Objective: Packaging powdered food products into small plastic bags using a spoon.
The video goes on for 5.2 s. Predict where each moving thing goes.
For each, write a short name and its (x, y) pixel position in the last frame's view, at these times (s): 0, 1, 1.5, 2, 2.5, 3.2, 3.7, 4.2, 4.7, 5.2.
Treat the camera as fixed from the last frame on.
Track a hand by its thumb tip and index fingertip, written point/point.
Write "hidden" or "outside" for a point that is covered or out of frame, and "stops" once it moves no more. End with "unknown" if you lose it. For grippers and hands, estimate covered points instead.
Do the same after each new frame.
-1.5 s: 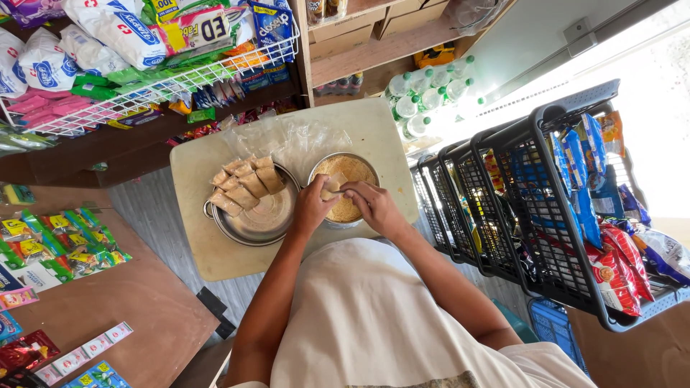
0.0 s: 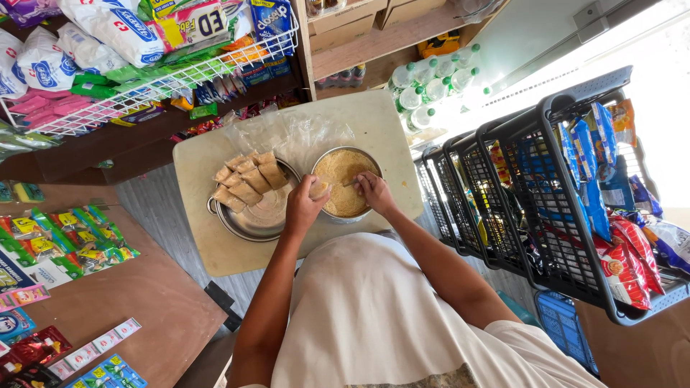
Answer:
metal spoon: (355, 181) (365, 169) (343, 189) (370, 175) hidden hidden hidden hidden hidden hidden
small plastic bag packed with tan powder: (319, 190) (328, 188) (330, 187) (323, 187) (337, 183) (347, 184) (350, 177) (343, 173) (351, 183) (354, 185)
left hand: (330, 188)/(316, 179) (338, 193)/(325, 178) (342, 192)/(328, 176) (336, 188)/(321, 176) (349, 185)/(333, 173) (359, 193)/(350, 172) (349, 181)/(347, 175) (339, 170)/(345, 168) (358, 188)/(354, 158) (360, 206)/(360, 181)
right hand: (360, 175)/(355, 179) (396, 153)/(386, 158) (351, 191)/(346, 186) (390, 170)/(386, 170) (355, 193)/(361, 170) (361, 169)/(348, 169) (353, 198)/(356, 153) (350, 203)/(345, 189) (359, 187)/(347, 181) (352, 190)/(344, 160)

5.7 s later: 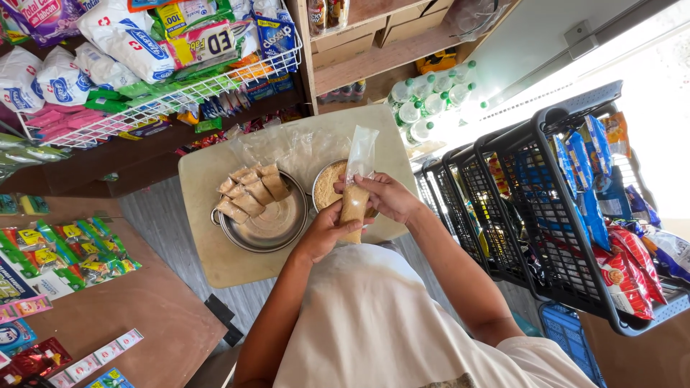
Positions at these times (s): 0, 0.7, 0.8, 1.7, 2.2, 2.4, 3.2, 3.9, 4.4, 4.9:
small plastic bag packed with tan powder: (355, 196) (356, 207) (357, 206) (359, 206) (358, 200) (358, 201) (343, 198) (347, 195) (336, 201) (316, 202)
left hand: (361, 222)/(366, 200) (354, 237)/(362, 214) (354, 235)/(363, 212) (360, 228)/(367, 209) (357, 224)/(364, 207) (358, 219)/(366, 201) (314, 193)/(348, 186) (336, 204)/(327, 184) (331, 206)/(325, 195) (318, 206)/(310, 194)
right hand: (359, 177)/(342, 180) (394, 137)/(370, 137) (383, 163)/(363, 160) (371, 179)/(354, 173) (363, 187)/(345, 186) (362, 187)/(343, 184) (347, 226)/(339, 198) (372, 181)/(358, 180) (348, 200)/(344, 189) (346, 199)/(342, 188)

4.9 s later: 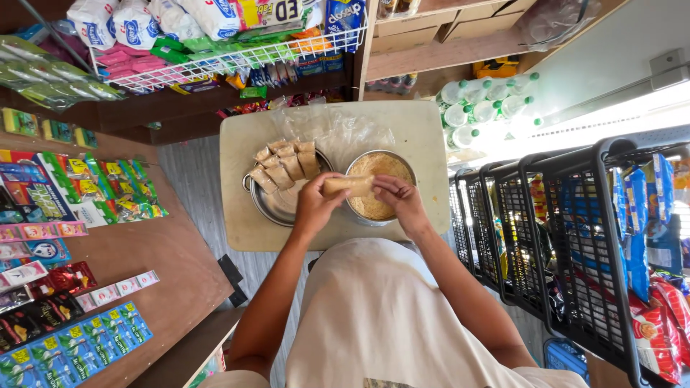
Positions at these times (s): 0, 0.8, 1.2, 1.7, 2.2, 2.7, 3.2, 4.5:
small plastic bag packed with tan powder: (349, 186) (255, 178) (253, 176) (265, 183) (271, 183) (270, 178) stops
left hand: (350, 191)/(344, 178) (266, 188)/(270, 183) (263, 184)/(264, 178) (293, 200)/(282, 190) (295, 196)/(272, 194) (294, 190)/(277, 183) (316, 165)/(317, 167) (345, 157)/(348, 139)
right hand: (378, 190)/(376, 178) (380, 195)/(372, 186) (382, 195)/(375, 187) (386, 198)/(379, 189) (391, 197)/(383, 191) (387, 195)/(380, 190) (389, 193)/(382, 188) (396, 191)/(390, 187)

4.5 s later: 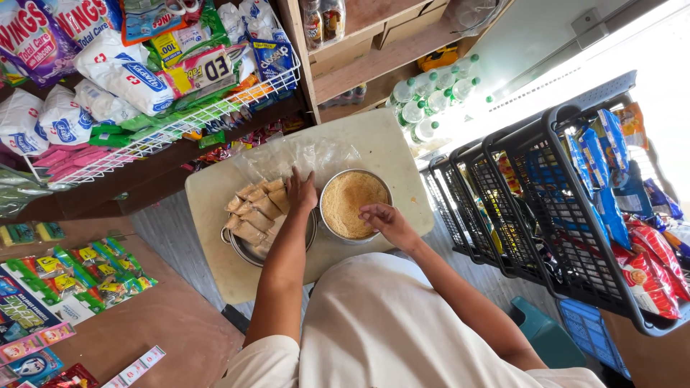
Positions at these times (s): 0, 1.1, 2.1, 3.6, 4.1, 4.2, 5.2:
small clear plastic bag: hidden (327, 195) (334, 207) (347, 235) (345, 226) (348, 226) (357, 218)
left hand: (312, 187)/(311, 168) (317, 186)/(313, 177) (294, 211)/(272, 203) (355, 227)/(349, 217) (370, 231)/(353, 205) (373, 231)/(359, 209) (350, 216)/(346, 210)
right hand: (367, 215)/(361, 211) (352, 222)/(355, 199) (382, 201)/(382, 214) (367, 225)/(369, 217) (373, 212)/(378, 215) (372, 211)/(377, 215) (369, 226)/(369, 216)

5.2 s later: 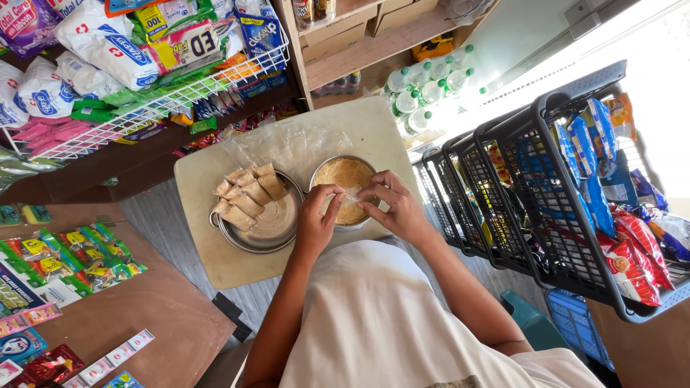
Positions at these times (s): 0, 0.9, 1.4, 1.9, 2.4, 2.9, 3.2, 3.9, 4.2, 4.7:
small clear plastic bag: (349, 197) (346, 198) (346, 195) (350, 189) (340, 200) (349, 197) (341, 201) (337, 198) (336, 200) (343, 210)
left hand: (342, 195)/(338, 190) (340, 193)/(340, 190) (349, 206)/(346, 187) (336, 210)/(336, 205) (351, 226)/(334, 202) (353, 209)/(343, 193) (348, 210)/(336, 191) (334, 214)/(330, 201) (341, 213)/(333, 196) (342, 216)/(342, 207)
right hand: (361, 206)/(361, 196) (357, 211)/(351, 201) (366, 193)/(364, 189) (373, 183)/(372, 178) (361, 195)/(357, 190) (359, 203)/(361, 188) (351, 205)/(354, 194) (350, 206)/(349, 197) (353, 203)/(354, 194) (354, 210)/(355, 202)

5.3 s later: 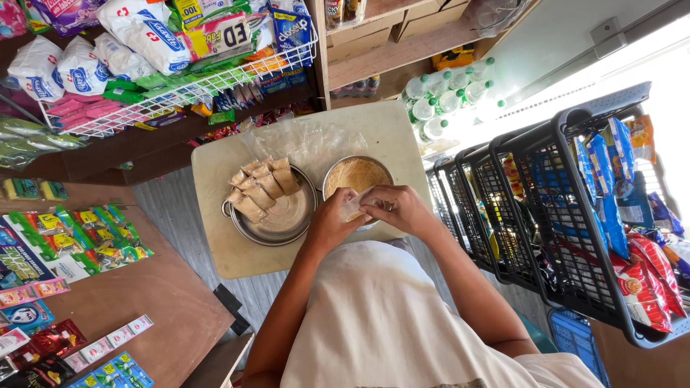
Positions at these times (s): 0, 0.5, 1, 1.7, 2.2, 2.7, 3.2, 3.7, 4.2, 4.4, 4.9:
metal spoon: hidden hidden (381, 199) (375, 188) (374, 196) (386, 184) (379, 181) (373, 182) (377, 184) (369, 193) (381, 181)
small clear plastic bag: (355, 207) (352, 202) (331, 204) (326, 207) (330, 206) (340, 195) (343, 197) (343, 196) (334, 199) (332, 200) (341, 195)
left hand: (368, 216)/(353, 195) (357, 211)/(349, 195) (339, 207)/(327, 196) (337, 208)/(323, 202) (337, 209)/(325, 201) (341, 203)/(331, 193) (349, 200)/(338, 191) (350, 202)/(339, 188) (339, 204)/(329, 194) stops
right hand: (365, 210)/(363, 203) (368, 208)/(367, 199) (381, 198)/(387, 186) (386, 189)/(384, 185) (385, 190)/(380, 193) (412, 175)/(404, 177) (403, 170)/(395, 174) (398, 178)/(393, 178) (388, 181)/(384, 182) (375, 185)/(372, 192) (410, 169)/(401, 173)

